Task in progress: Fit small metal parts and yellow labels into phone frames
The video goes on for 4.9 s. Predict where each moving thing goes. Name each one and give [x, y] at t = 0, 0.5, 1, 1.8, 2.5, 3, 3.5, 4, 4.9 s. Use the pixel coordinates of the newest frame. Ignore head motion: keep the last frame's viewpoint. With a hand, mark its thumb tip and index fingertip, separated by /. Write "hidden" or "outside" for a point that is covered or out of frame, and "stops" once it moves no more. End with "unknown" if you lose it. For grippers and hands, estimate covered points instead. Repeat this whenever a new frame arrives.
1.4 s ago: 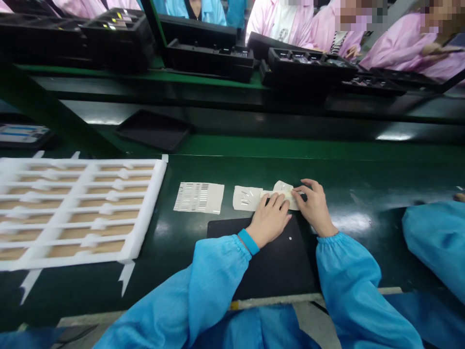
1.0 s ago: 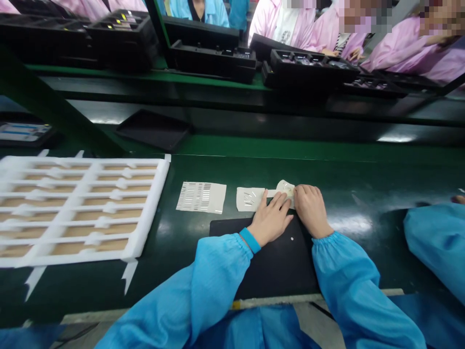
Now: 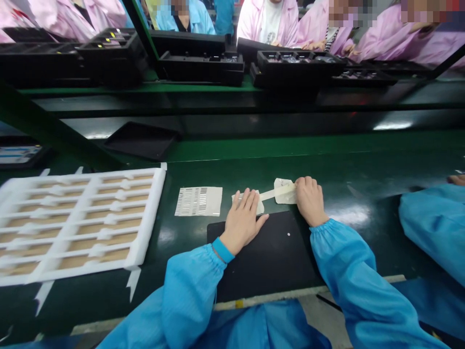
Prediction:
torn paper with masking tape strip: [285, 191] [290, 198] [296, 187] [288, 181] [287, 182] [284, 184] stops
left hand: [268, 214]/[259, 194] [266, 215]/[258, 194] [261, 202]/[259, 194] [247, 198]/[259, 188] [289, 198]/[287, 194] [287, 197]/[289, 194] [262, 216]/[264, 219] [262, 219]/[262, 227] [256, 213]/[260, 219]
right hand: [301, 187]/[296, 187] [308, 198]/[304, 198] [312, 186]/[308, 187] [304, 181]/[301, 181] [315, 176]/[312, 179] [289, 190]/[287, 191] [263, 215]/[256, 215] [261, 218]/[257, 218] [260, 215]/[254, 214]

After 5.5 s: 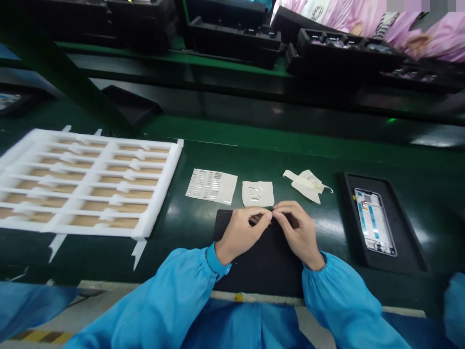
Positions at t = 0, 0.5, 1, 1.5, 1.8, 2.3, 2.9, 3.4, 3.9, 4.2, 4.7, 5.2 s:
torn paper with masking tape strip: [308, 185] [308, 185] [304, 178] [305, 178] [304, 180] [300, 181] [312, 183] [306, 176] [303, 177] stops
small metal side button: hidden hidden hidden hidden hidden hidden hidden hidden hidden [269, 211] [280, 231] [291, 252]
left hand: [271, 214]/[274, 221] [253, 203]/[256, 194] [253, 200]/[255, 198] [278, 184]/[281, 171] [290, 175]/[290, 174] [279, 173]/[285, 167] [269, 170]/[269, 164] [256, 193]/[266, 191] [254, 193]/[274, 197] [258, 200]/[276, 198] [286, 233]/[290, 219] [279, 247]/[283, 234]
right hand: [277, 212]/[274, 214] [265, 194]/[261, 195] [294, 175]/[292, 169] [295, 171]/[288, 169] [293, 174]/[286, 173] [290, 176]/[284, 176] [285, 177]/[278, 175] [283, 177]/[278, 176] [291, 176]/[284, 172] [296, 182]/[292, 178] [283, 237]/[278, 236] [297, 255]/[294, 255]

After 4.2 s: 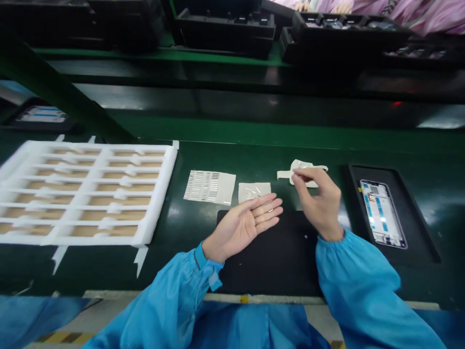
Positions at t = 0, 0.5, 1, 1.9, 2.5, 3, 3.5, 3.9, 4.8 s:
phone frame with blue strips and yellow tab: [382, 213] [382, 213] [382, 213] [375, 229] [241, 267] [243, 270] [239, 277] [248, 264] [243, 277]
shallow black tray: [390, 213] [390, 213] [390, 213] [390, 213] [408, 199] [175, 131] stops
small metal side button: [270, 210] [283, 231] [296, 251] [294, 256] [294, 256] [291, 255] [289, 255] [290, 256] [249, 275]
left hand: [258, 199]/[276, 196] [289, 233]/[293, 217] [283, 247]/[286, 233] [290, 251]/[285, 221] [237, 246]/[245, 237] [240, 253]/[243, 259] [238, 262]/[247, 262] [243, 262]/[251, 252] [242, 275]/[247, 272]
right hand: [297, 179]/[293, 175] [286, 237]/[281, 236] [302, 255]/[298, 254] [405, 238]/[408, 224] [394, 220]/[398, 215] [277, 171]/[275, 167] [294, 263]/[292, 259] [295, 256]/[291, 258] [257, 277]/[256, 282]

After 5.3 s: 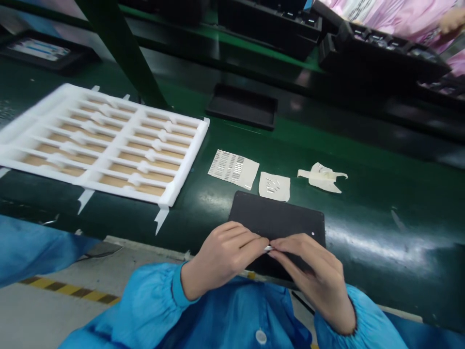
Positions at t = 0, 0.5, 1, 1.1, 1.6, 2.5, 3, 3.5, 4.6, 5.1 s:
sheet with rows of metal strips: [233, 169] [233, 169] [233, 169] [233, 169] [233, 169] [226, 180] [233, 175] [235, 175] [242, 175] [242, 175]
phone frame with blue strips and yellow tab: [266, 249] [265, 250] [270, 244] [272, 241] [257, 228] [245, 237] [248, 238] [259, 233] [272, 239] [272, 234]
left hand: [262, 248]/[267, 245] [260, 247]/[268, 247] [259, 242]/[271, 239] [259, 239]/[272, 236] [250, 227]/[256, 226] [239, 235]/[244, 235] [241, 235]/[249, 235] [249, 232]/[257, 232] [268, 240]/[280, 235] [266, 234]/[282, 232]
right hand: [276, 255]/[274, 250] [280, 265]/[267, 252] [294, 245]/[293, 235] [305, 232]/[302, 225] [249, 180]/[247, 184] [249, 190]/[248, 193] [253, 181]/[252, 184] [257, 179]/[257, 182] [284, 235]/[278, 222] [288, 232]/[284, 211]

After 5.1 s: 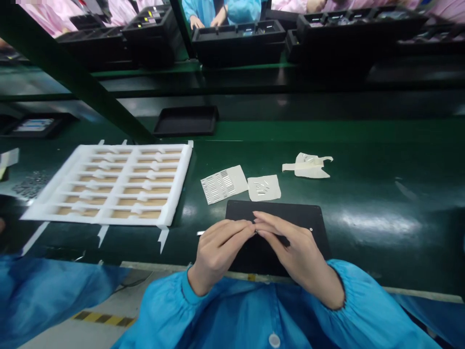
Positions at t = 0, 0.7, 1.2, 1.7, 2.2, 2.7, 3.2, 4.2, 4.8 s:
phone frame with blue strips and yellow tab: [248, 234] [250, 240] [249, 239] [248, 240] [249, 241] [252, 238] [251, 238] [246, 239] [201, 242]
left hand: [245, 235]/[256, 230] [247, 234]/[253, 233] [249, 239]/[251, 241] [253, 243]/[258, 245] [252, 239]/[259, 242] [252, 241]/[257, 239] [245, 241]/[252, 239] [239, 250]/[256, 242] [168, 241]/[182, 232]
right hand: [263, 229]/[251, 210] [265, 246]/[259, 230] [261, 250]/[260, 234] [267, 255]/[260, 239] [259, 247]/[261, 231] [263, 242]/[259, 242] [264, 242]/[269, 236] [269, 250]/[255, 244] [298, 267]/[284, 235]

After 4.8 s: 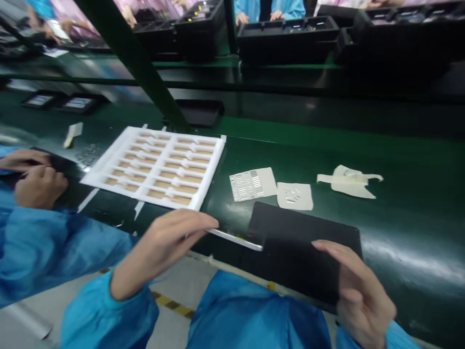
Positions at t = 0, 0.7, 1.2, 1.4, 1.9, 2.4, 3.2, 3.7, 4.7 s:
sheet with rows of metal strips: [253, 184] [253, 184] [253, 184] [253, 184] [250, 179] [241, 179] [243, 174] [243, 178] [243, 178]
small square paper with loose metal parts: [294, 196] [294, 196] [294, 196] [294, 196] [294, 196] [302, 191] stops
phone frame with blue strips and yellow tab: [227, 236] [124, 174] [120, 176] [118, 175] [110, 166] hidden hidden hidden hidden
phone frame with blue strips and yellow tab: hidden hidden hidden hidden hidden outside outside [462, 253] [269, 247]
left hand: [205, 230]/[218, 223] [108, 163]/[108, 165] [109, 167]/[108, 169] unknown
right hand: [342, 291]/[326, 252] [333, 248]/[308, 245] unknown

